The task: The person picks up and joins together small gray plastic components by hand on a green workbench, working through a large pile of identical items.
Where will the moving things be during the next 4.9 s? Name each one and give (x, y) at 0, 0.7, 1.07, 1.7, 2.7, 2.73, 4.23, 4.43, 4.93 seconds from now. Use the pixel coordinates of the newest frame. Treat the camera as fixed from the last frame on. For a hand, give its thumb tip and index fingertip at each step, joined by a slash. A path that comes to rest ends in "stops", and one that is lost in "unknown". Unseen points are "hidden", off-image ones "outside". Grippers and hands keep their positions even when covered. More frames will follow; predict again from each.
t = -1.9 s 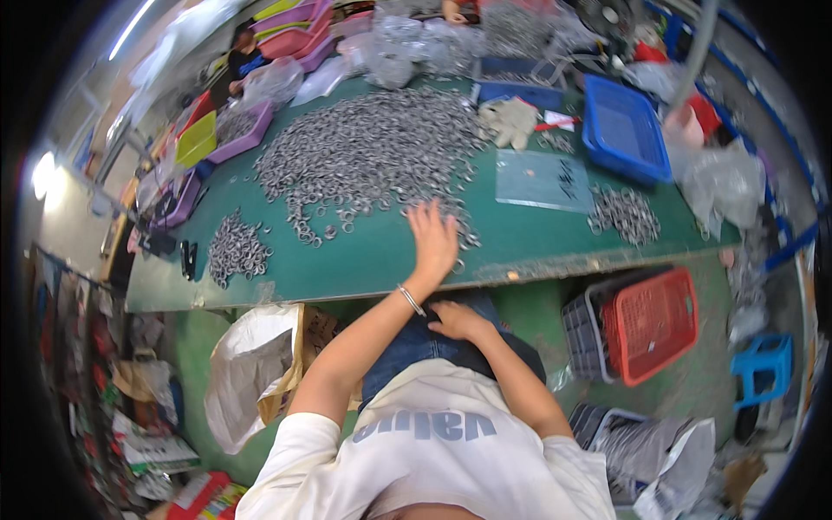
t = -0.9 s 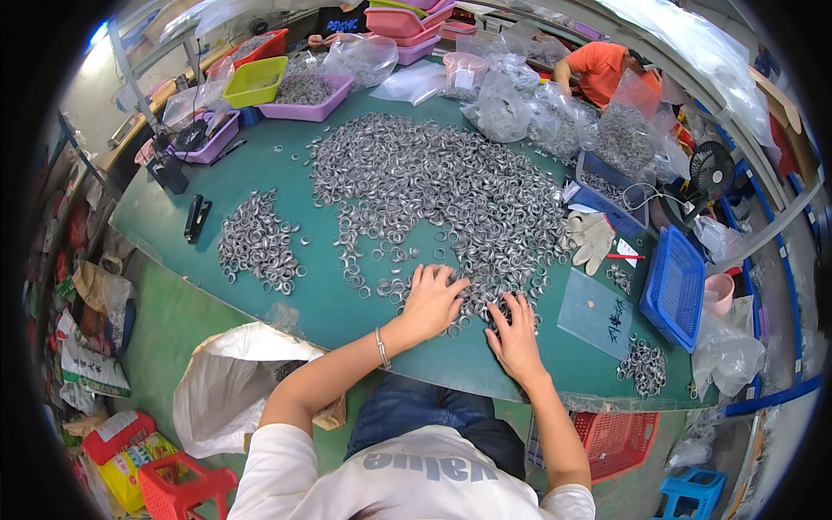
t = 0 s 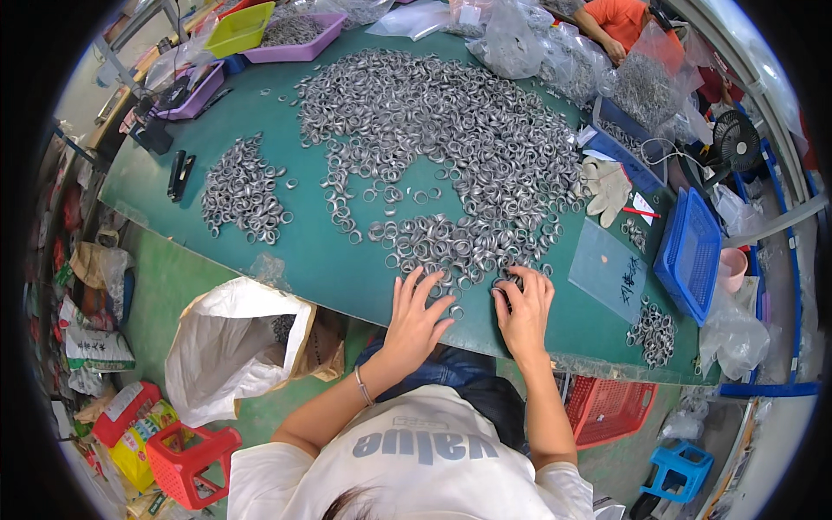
bunch of gray rings: hidden (473, 344) (471, 330) (455, 335) hidden hidden (463, 347) (464, 351) (462, 356)
gray ring: hidden hidden hidden hidden (510, 289) (510, 289) (495, 344) (495, 349) (493, 359)
left hand: (448, 323)/(452, 300) (479, 356)/(488, 336) (466, 327)/(481, 323) (461, 337)/(483, 313) (469, 334)/(484, 326) (470, 334)/(484, 324) (488, 349)/(496, 344) (489, 357)/(493, 350) (487, 365)/(495, 352)
right hand: (499, 295)/(504, 283) (484, 339)/(466, 340) (517, 296)/(519, 282) (527, 295)/(525, 286) (517, 294)/(514, 282) (516, 296)/(515, 286) (497, 353)/(502, 342) (499, 357)/(503, 345) (498, 366)/(500, 354)

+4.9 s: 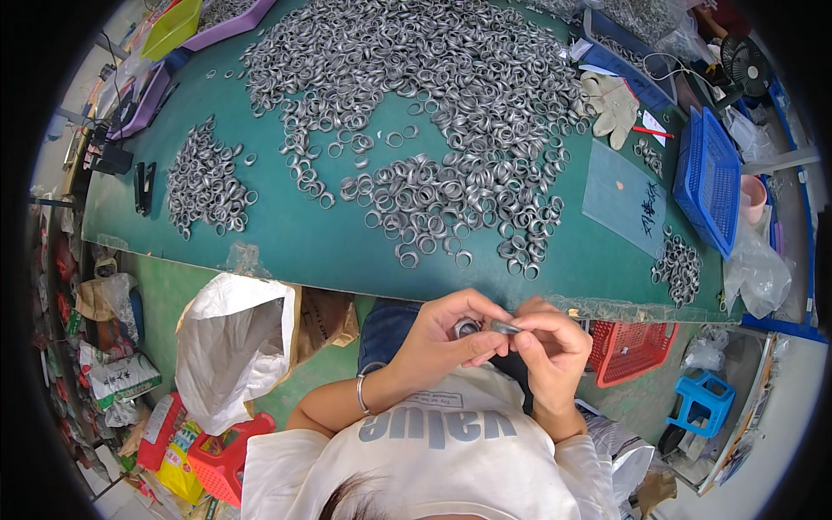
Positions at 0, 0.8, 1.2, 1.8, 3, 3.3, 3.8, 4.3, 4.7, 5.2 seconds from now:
bunch of gray rings: (467, 329) (461, 339) (459, 344) (455, 337) (450, 331) (450, 331) (450, 334) (450, 332) (452, 333) (447, 316)
gray ring: (504, 328) (505, 335) (504, 341) (502, 333) (500, 326) (500, 326) (501, 331) (497, 331) (500, 330) (486, 310)
left hand: (498, 337)/(506, 318) (498, 348)/(500, 331) (498, 356)/(501, 339) (490, 338)/(501, 333) (482, 326)/(479, 341) (482, 328)/(482, 338) (484, 336)/(487, 339) (484, 334)/(491, 335) (488, 337)/(493, 334) (474, 306)/(485, 306)
right hand: (511, 336)/(513, 322) (514, 340)/(508, 329) (525, 332)/(505, 342) (520, 339)/(502, 340) (509, 340)/(497, 329) (509, 339)/(498, 327) (508, 342)/(499, 335) (500, 346)/(498, 335) (503, 343)/(500, 335) (499, 325)/(492, 317)

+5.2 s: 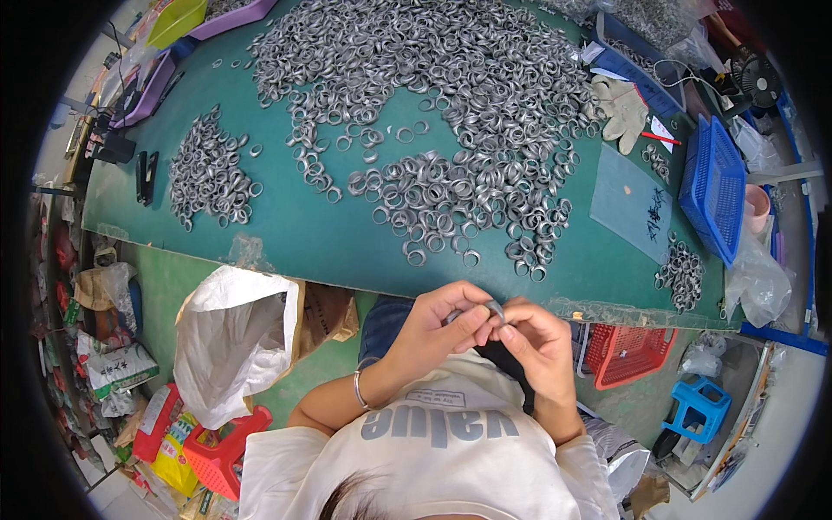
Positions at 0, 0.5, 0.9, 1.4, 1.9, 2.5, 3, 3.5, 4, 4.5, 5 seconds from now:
bunch of gray rings: (455, 316) (467, 300) (462, 314) (464, 298) (473, 301) (473, 308) (471, 315) (471, 319) (478, 313) (481, 286) (479, 298)
gray ring: hidden (514, 251) (514, 251) (495, 299) (510, 289) (504, 304) (508, 311) hidden hidden hidden hidden
gray ring: hidden hidden hidden hidden hidden hidden hidden (542, 250) (541, 238) (545, 244) (510, 267)
left hand: (483, 307)/(493, 307) (481, 300)/(492, 291) (474, 284)/(485, 297) (488, 297)/(494, 287) (498, 302)/(504, 280) (496, 303)/(508, 296) (496, 311)/(513, 301) (488, 297)/(504, 300) (493, 291)/(509, 284) (479, 265)/(495, 276) (486, 271)/(500, 264)
right hand: (506, 326)/(499, 319) (528, 258)/(529, 252) (523, 263)/(529, 249) (511, 297)/(507, 289) (517, 291)/(516, 284) (510, 318)/(510, 305) (520, 318)/(510, 315) (546, 256)/(557, 239) (548, 241)/(552, 240) (539, 256)/(536, 251) (523, 261)/(513, 264)

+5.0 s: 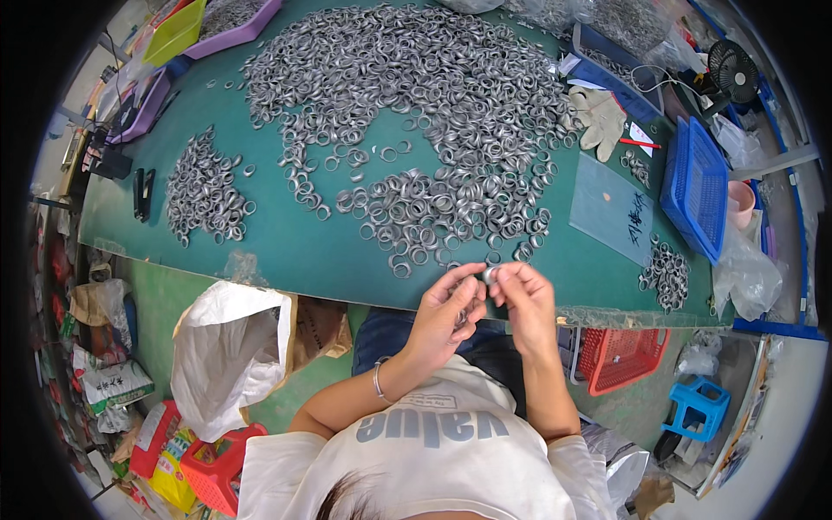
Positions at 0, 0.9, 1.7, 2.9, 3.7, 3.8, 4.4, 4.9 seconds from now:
gray ring: hidden hidden (518, 251) (501, 267) (653, 274) (666, 281) hidden hidden
gray ring: hidden hidden hidden (500, 305) (500, 305) (500, 305) (496, 302) (505, 280)
left hand: (468, 280)/(482, 274) (455, 271)/(471, 276) (459, 278)/(468, 266) (482, 273)/(490, 261) (473, 282)/(480, 275) (476, 283)/(483, 277) (471, 290)/(478, 284) (475, 298)/(480, 286)
right hand: (504, 270)/(494, 273) (491, 272)/(492, 274) (524, 247)/(527, 251) (516, 264)/(506, 272) (657, 269)/(650, 272) (669, 276)/(670, 280) (494, 319)/(504, 304) (507, 293)/(510, 288)

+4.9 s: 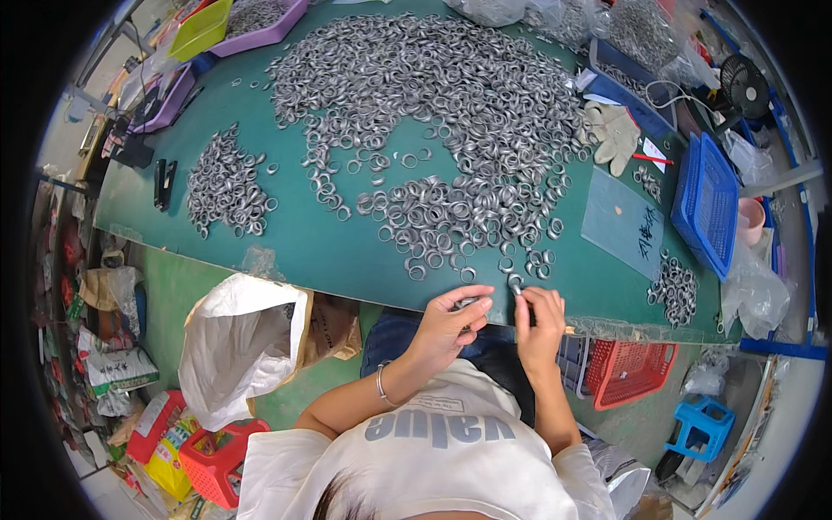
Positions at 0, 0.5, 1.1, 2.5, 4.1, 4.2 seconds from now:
bunch of gray rings: (464, 305) (444, 305) (432, 310) (425, 282) (432, 288) (433, 287)
gray ring: (516, 287) (467, 290) hidden hidden hidden hidden
gray ring: hidden hidden (477, 256) (450, 266) hidden hidden
left hand: (486, 303)/(491, 291) (457, 290)/(471, 286) (429, 281)/(454, 289) (436, 271)/(448, 262) (438, 277)/(450, 266) (441, 278)/(452, 267)
right hand: (517, 300)/(521, 295) (477, 291)/(470, 293) (481, 258)/(483, 257) (453, 276)/(454, 275) (503, 202)/(505, 201) (512, 208)/(514, 207)

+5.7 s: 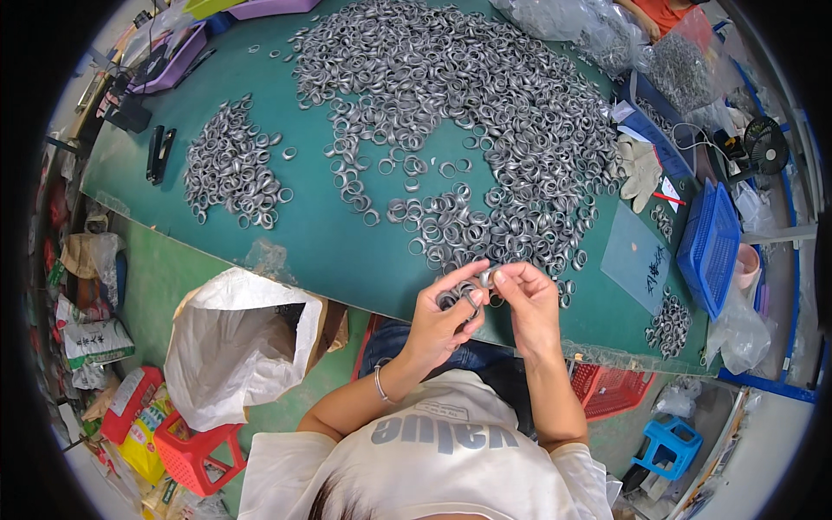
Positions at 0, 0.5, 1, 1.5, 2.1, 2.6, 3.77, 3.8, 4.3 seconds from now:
bunch of gray rings: (459, 300) (456, 296) (452, 294) (452, 289) (460, 319) (460, 336) (454, 337) stops
gray ring: (487, 277) (472, 284) (469, 285) hidden hidden hidden hidden hidden hidden
gray ring: hidden hidden (480, 192) (486, 263) (496, 301) (497, 321) (497, 332) stops
left hand: (480, 292)/(485, 265) (470, 286)/(478, 281) (468, 286)/(473, 281) (471, 280)/(477, 270) (477, 313)/(490, 302) (478, 327)/(492, 322) (481, 339)/(496, 324) (481, 338)/(496, 325) (480, 347)/(496, 328)
right hand: (497, 276)/(494, 274) (479, 204)/(478, 194) (477, 192)/(482, 189) (488, 264)/(496, 258) (499, 311)/(502, 287) (500, 329)/(501, 305) (496, 349)/(502, 335) (495, 351)/(501, 337) (489, 356)/(497, 342)

